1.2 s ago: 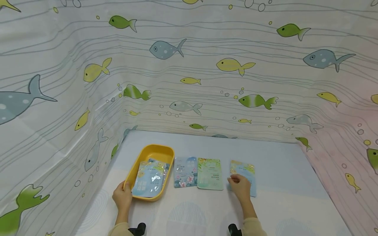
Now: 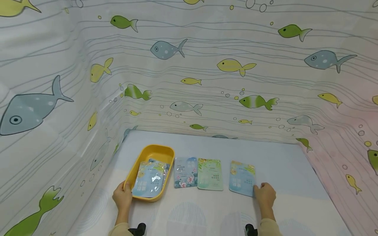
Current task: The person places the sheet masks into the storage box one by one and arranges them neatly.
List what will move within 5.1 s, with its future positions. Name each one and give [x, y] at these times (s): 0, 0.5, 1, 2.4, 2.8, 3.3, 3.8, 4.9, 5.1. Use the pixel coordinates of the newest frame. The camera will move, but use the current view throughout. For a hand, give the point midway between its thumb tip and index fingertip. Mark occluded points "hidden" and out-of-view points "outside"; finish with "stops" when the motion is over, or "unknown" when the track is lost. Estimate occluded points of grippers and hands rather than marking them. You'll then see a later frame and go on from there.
light blue and yellow sheet mask packet: [242, 178] [242, 178] [242, 178] [244, 177] [242, 175] [238, 172] [231, 170] [208, 168] [204, 168]
right hand: [258, 187] [254, 188] [252, 188] [253, 188] [252, 186] [247, 183] [241, 180] [218, 176] [214, 175]

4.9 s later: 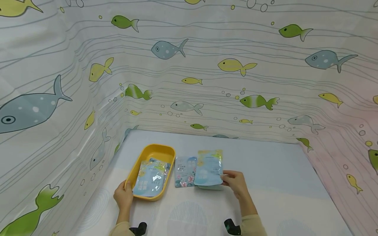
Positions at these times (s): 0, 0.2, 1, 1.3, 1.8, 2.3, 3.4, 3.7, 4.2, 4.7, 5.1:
light blue and yellow sheet mask packet: [209, 168] [205, 167] [189, 165] [182, 166] [172, 168] [164, 170] [155, 175] [153, 175] [150, 177] stops
right hand: [218, 176] [214, 175] [198, 171] [191, 171] [180, 173] [171, 174] [159, 180] stops

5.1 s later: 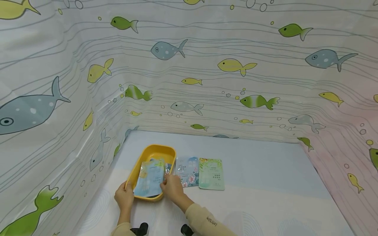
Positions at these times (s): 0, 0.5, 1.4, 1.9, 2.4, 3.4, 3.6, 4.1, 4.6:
right hand: [158, 182] [158, 184] [172, 180] [202, 174] [216, 175] [219, 179] [219, 179] stops

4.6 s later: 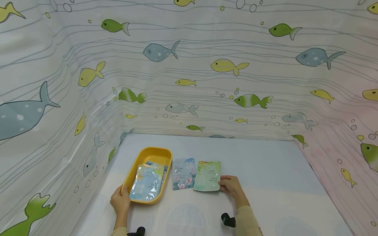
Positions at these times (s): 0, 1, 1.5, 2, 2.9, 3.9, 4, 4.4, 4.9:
green sheet mask packet: [207, 176] [205, 171] [200, 170] [192, 171] [174, 173] [161, 174] [161, 174] [157, 176] [153, 178]
right hand: [215, 182] [214, 177] [209, 176] [201, 176] [183, 176] [169, 177] [168, 177] [163, 179] [159, 182]

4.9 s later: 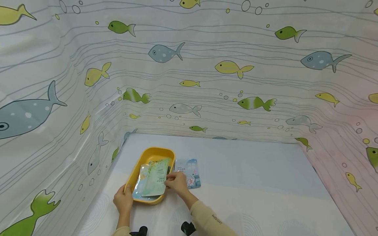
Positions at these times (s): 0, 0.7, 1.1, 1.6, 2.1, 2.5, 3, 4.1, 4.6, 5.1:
right hand: [162, 182] [159, 182] [158, 183] [159, 185] [174, 176] [188, 174] [197, 176] [193, 180] stops

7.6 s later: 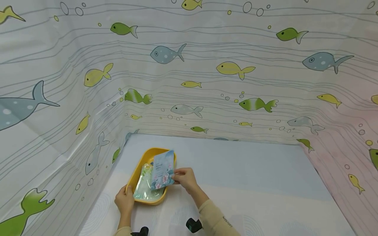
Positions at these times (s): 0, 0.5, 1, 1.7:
blue sheet mask packet with pink flowers: [163, 170] [161, 173] [157, 174] [150, 179]
right hand: [169, 176] [164, 179] [163, 181] [158, 183]

